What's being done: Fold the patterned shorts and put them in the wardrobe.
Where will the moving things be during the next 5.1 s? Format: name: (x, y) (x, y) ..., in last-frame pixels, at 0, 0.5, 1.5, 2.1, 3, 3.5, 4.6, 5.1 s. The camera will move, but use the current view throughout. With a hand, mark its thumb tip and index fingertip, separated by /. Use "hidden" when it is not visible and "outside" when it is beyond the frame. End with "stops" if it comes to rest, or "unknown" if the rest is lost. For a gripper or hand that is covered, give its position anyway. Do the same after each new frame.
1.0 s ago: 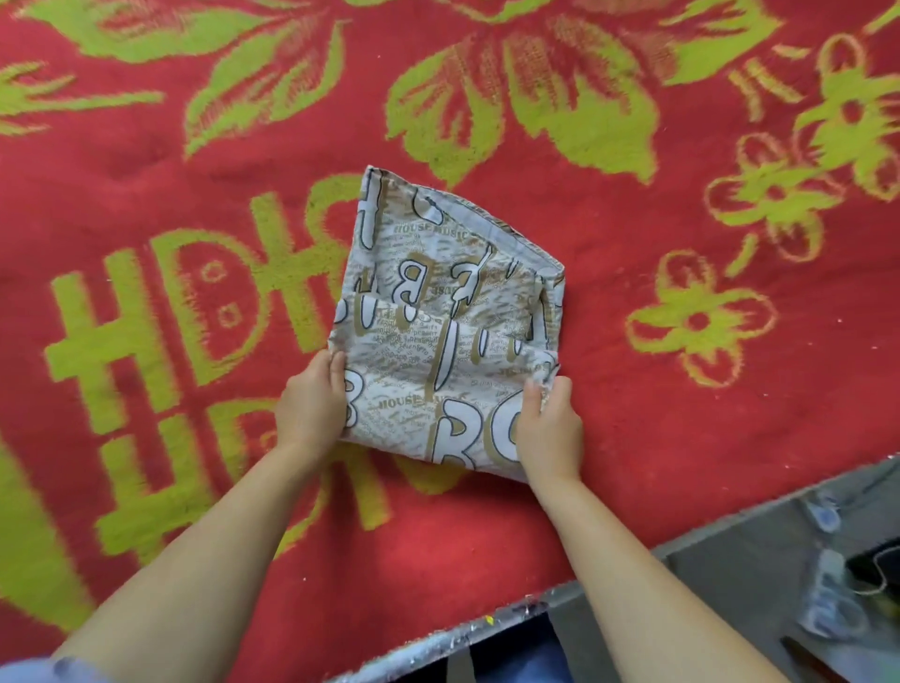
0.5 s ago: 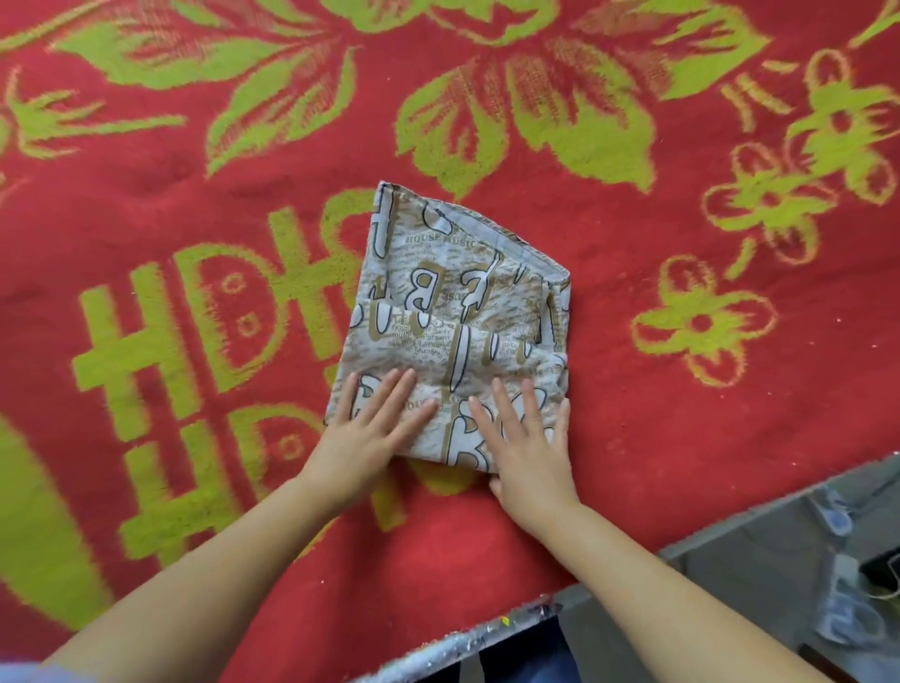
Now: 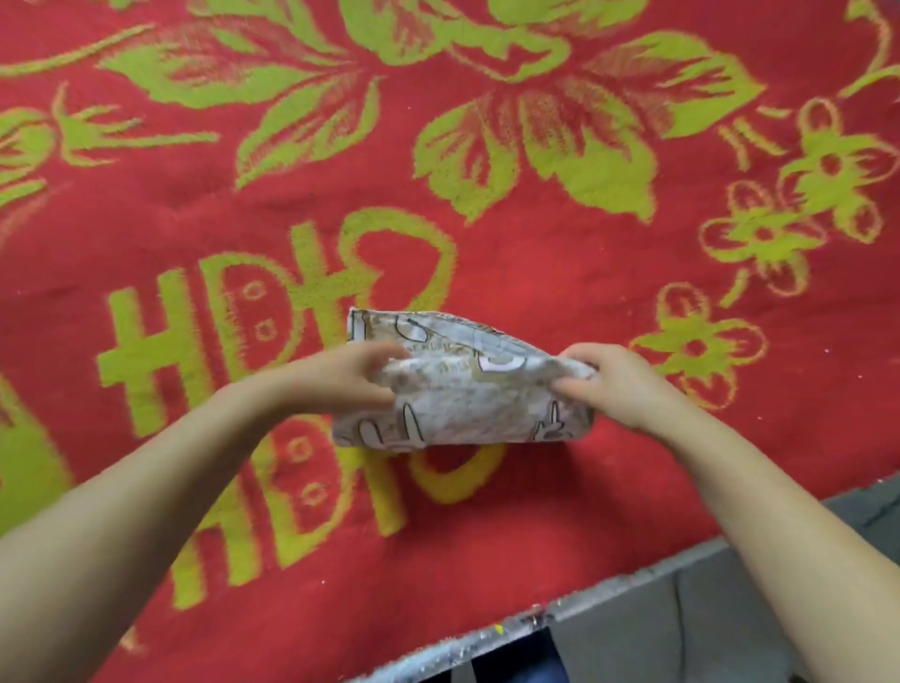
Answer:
patterned shorts: (461, 387) (455, 349) (450, 347) (401, 203) hidden hidden outside outside
left hand: (395, 399)/(419, 372) (342, 328)/(354, 351) (430, 436)/(449, 360) (297, 255)/(365, 138) unknown
right hand: (559, 384)/(551, 377) (556, 311)/(552, 328) (482, 415)/(461, 342) (503, 225)/(421, 144) unknown

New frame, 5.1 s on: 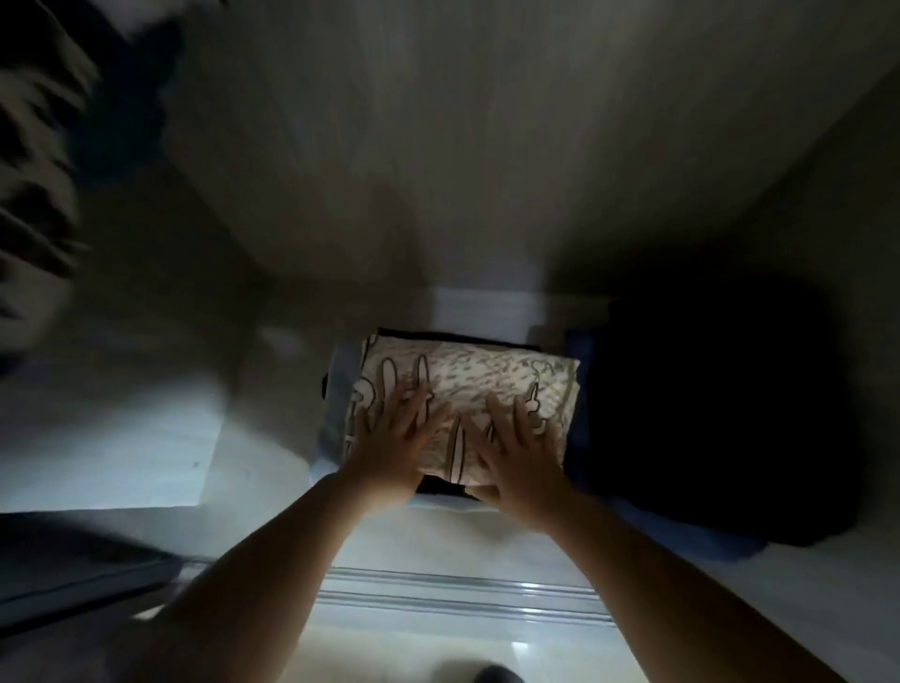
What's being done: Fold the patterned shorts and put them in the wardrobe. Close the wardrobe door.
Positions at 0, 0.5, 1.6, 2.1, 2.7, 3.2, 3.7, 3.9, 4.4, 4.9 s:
patterned shorts: (461, 406) (447, 432) (447, 432) (447, 432) (447, 432) (447, 432) (447, 432) hidden hidden hidden
left hand: (407, 460)/(445, 398) (456, 413)/(449, 380) unknown
right hand: (470, 482)/(465, 412) (517, 409)/(529, 401) unknown

